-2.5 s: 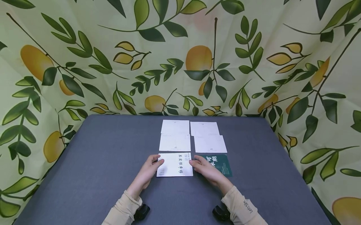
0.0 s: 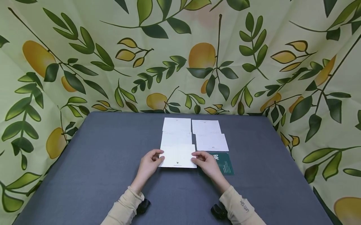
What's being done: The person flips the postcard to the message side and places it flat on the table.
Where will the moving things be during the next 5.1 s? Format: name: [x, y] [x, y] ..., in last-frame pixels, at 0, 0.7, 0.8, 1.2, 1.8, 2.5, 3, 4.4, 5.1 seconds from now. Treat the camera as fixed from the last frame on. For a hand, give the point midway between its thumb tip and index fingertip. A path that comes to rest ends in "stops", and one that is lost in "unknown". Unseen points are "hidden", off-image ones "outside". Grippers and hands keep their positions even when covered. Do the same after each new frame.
green postcard with white back: [216, 164] [216, 164] [216, 164] [216, 164] [216, 164] [215, 163] [213, 163] [214, 160] [216, 152]
left hand: [165, 157] [165, 162] [166, 162] [166, 162] [166, 164] [184, 162] [204, 163] [200, 154] [200, 151]
right hand: [193, 159] [188, 164] [189, 164] [188, 165] [187, 165] [199, 161] [229, 157] [235, 157] [237, 149]

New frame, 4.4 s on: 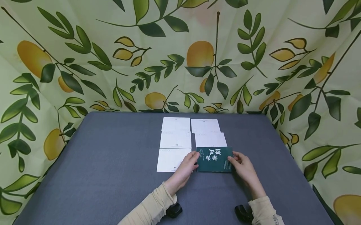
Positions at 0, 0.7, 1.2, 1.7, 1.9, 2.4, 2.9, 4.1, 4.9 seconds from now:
green postcard with white back: [214, 159] [215, 151] [215, 151] [215, 149] [215, 149] [218, 150] [216, 157] [213, 159] [212, 161]
left hand: [199, 154] [199, 151] [199, 152] [200, 153] [201, 150] [204, 151] [202, 158] [202, 161] [201, 162]
right hand: [234, 156] [237, 148] [237, 149] [235, 151] [236, 152] [237, 152] [234, 160] [231, 161] [230, 163]

